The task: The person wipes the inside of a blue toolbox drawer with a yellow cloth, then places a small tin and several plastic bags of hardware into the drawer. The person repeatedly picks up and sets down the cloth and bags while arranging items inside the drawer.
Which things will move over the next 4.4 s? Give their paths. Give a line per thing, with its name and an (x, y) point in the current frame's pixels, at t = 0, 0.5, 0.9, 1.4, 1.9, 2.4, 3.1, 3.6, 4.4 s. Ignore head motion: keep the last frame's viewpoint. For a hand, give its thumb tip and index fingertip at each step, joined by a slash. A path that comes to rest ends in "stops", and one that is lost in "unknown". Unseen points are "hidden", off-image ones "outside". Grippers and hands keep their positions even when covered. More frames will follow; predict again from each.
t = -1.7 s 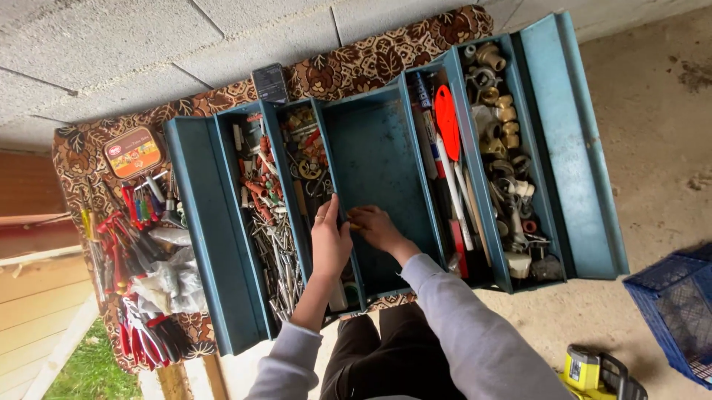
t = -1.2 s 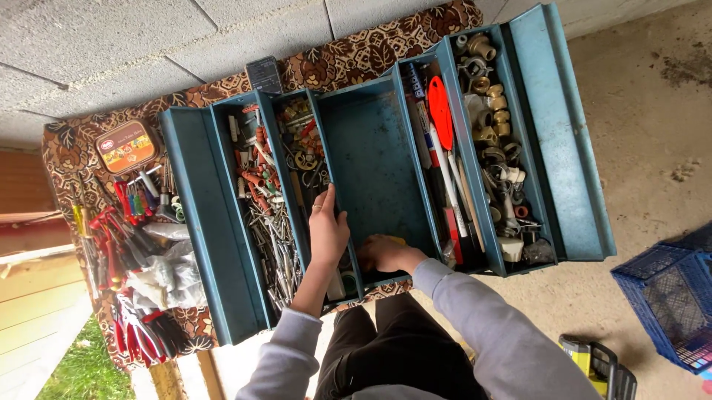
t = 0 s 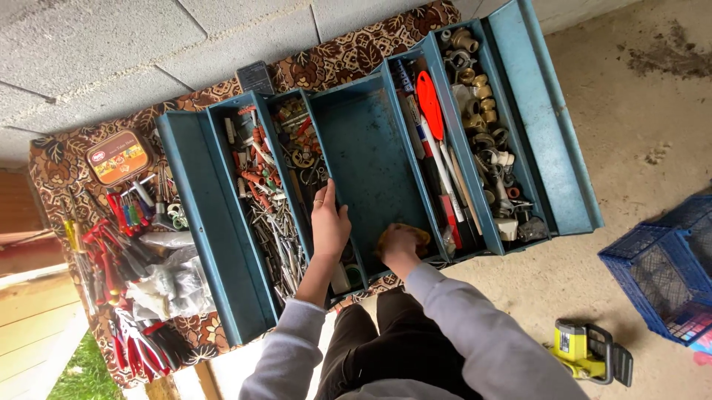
yellow cloth: (407, 236) (417, 244) (403, 246) (379, 249) (466, 319) (506, 329) (482, 322) (386, 244) hidden
left hand: (343, 206)/(329, 178) (344, 206)/(329, 178) (341, 206)/(327, 179) (325, 233)/(327, 211) (380, 291)/(389, 277) (413, 321)/(424, 311) (393, 292)/(402, 282) (348, 266)/(356, 249) (348, 255)/(357, 241)
right hand: (397, 254)/(400, 227) (395, 243)/(397, 233) (375, 242)/(378, 241) (370, 258)/(376, 229) (457, 334)/(474, 305) (510, 338)/(517, 334) (502, 320)/(499, 314) (392, 247)/(400, 237) (353, 247)/(353, 244)

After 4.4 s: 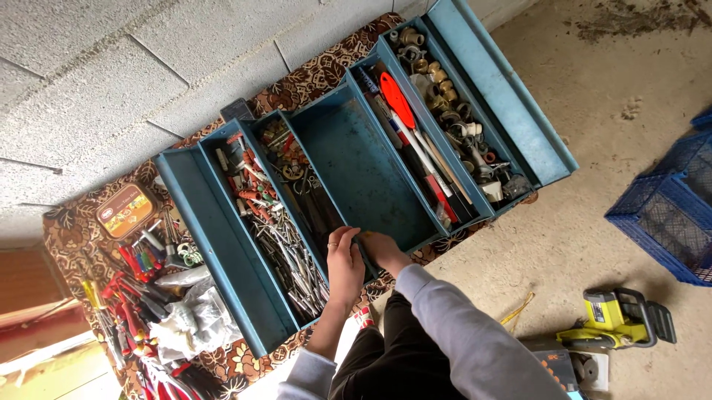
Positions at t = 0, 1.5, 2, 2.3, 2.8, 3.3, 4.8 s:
yellow cloth: hidden (370, 173) (340, 125) (332, 120) (315, 137) (341, 188) (384, 231)
left hand: (353, 245)/(359, 230) (345, 221)/(352, 207) (337, 204)/(329, 183) (331, 202)/(325, 183) (329, 205)/(325, 183) (325, 210)/(325, 189) (317, 278)/(326, 258)
right hand: (360, 246)/(359, 245) (381, 177)/(381, 165) (352, 130)/(349, 118) (343, 122)/(334, 112) (316, 151)/(303, 147) (339, 201)/(330, 197) (394, 219)/(381, 218)

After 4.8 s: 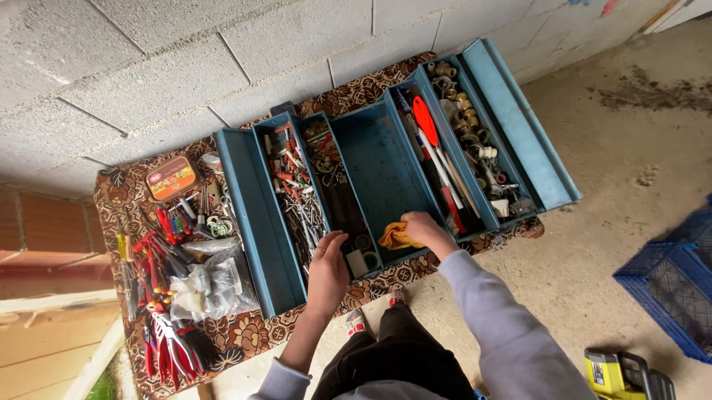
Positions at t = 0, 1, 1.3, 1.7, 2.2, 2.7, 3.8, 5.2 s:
yellow cloth: (397, 236) (389, 321) (371, 331) (331, 342) (260, 377) (182, 370) (105, 294) (132, 189)
left hand: (337, 252)/(348, 236) (376, 325)/(380, 289) (350, 335)/(348, 321) (304, 360)/(295, 356) (242, 393)/(251, 380) (165, 384)/(170, 361) (99, 302)/(113, 284) (128, 191)/(119, 192)
right hand: (408, 226)/(396, 224) (405, 304)/(388, 302) (401, 313)/(385, 311) (363, 316)/(359, 308) (256, 381)/(253, 373) (216, 371)/(215, 339) (84, 294)/(98, 277) (190, 248)/(192, 245)

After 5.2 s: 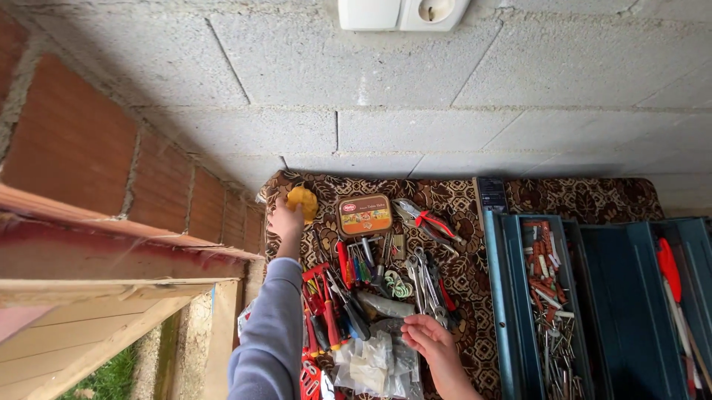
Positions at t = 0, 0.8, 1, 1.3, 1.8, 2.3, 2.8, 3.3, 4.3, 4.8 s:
small orange and brown tin: (365, 216) (365, 216) (365, 216) (363, 215) (366, 212) (372, 206) (461, 283) (636, 370) (659, 376) (611, 371)
left hand: (298, 205)/(285, 200) (352, 230)/(352, 229) (337, 235)/(334, 219) (333, 220)/(333, 219) (345, 214)/(340, 218) (343, 213)/(344, 218) (419, 282)/(407, 274) (587, 364)/(562, 332) (659, 385)/(637, 353) (643, 383)/(627, 361)
right hand: (409, 329)/(405, 322) (409, 334)/(405, 327) (412, 338)/(408, 330) (421, 341)/(418, 332) (430, 341)/(425, 333) (436, 346)/(431, 335) (537, 331)/(533, 303) (703, 358)/(684, 306) (651, 361)/(624, 338) (606, 359)/(577, 329)

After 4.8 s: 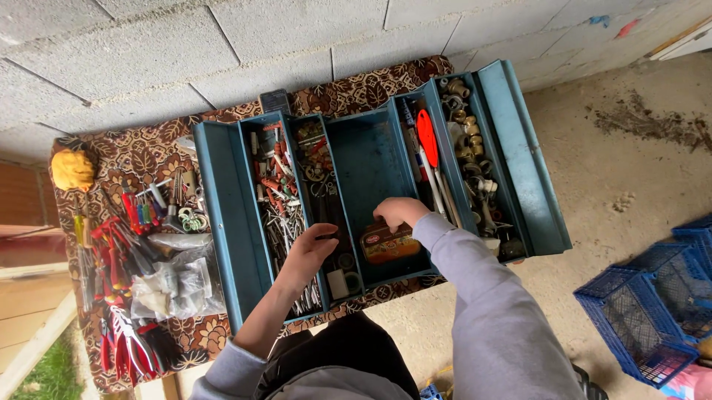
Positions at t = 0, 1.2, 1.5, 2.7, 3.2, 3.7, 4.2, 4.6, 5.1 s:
clear plastic bag of metal bolts: (180, 286) (180, 286) (180, 286) (177, 288) (180, 282) (183, 277) (188, 266) (163, 282) (183, 281)
left hand: (335, 242)/(337, 227) (333, 254)/(336, 239) (306, 277)/(312, 264) (144, 338)/(151, 329) (159, 315)/(155, 292) (178, 306)/(179, 288) (168, 301)/(169, 286) (163, 282)/(170, 268) (164, 277)/(173, 272)
right hand: (392, 234)/(376, 216) (391, 231)/(379, 217) (350, 227)/(344, 214) (169, 291)/(178, 276) (181, 273)/(199, 261) (175, 279)/(193, 269) (191, 263)/(200, 256) (153, 284)/(153, 279) (165, 301)/(175, 278)

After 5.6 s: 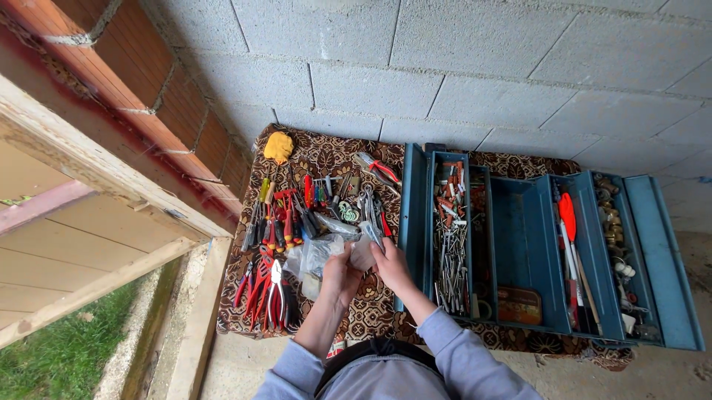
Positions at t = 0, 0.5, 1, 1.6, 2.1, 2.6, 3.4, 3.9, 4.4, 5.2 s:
clear plastic bag of metal bolts: (365, 247) (364, 247) (343, 241) (358, 233) (349, 269) (337, 277) (338, 278) (376, 232) (375, 252) (377, 230)
left hand: (350, 244)/(357, 243) (344, 241)/(348, 241) (337, 219)/(342, 226) (329, 256)/(320, 250) (368, 256)/(369, 235) (370, 250)/(366, 259) (370, 249)/(365, 262) (355, 222)/(376, 232) (379, 276)/(393, 246) (365, 255)/(371, 249)
right hand: (370, 244)/(372, 251) (383, 230)/(375, 245) (354, 238)/(355, 245) (381, 210)/(387, 204) (352, 236)/(349, 228) (360, 246)/(361, 243) (363, 246)/(362, 263) (365, 251)/(362, 270) (384, 276)/(380, 260) (392, 236)/(387, 235)

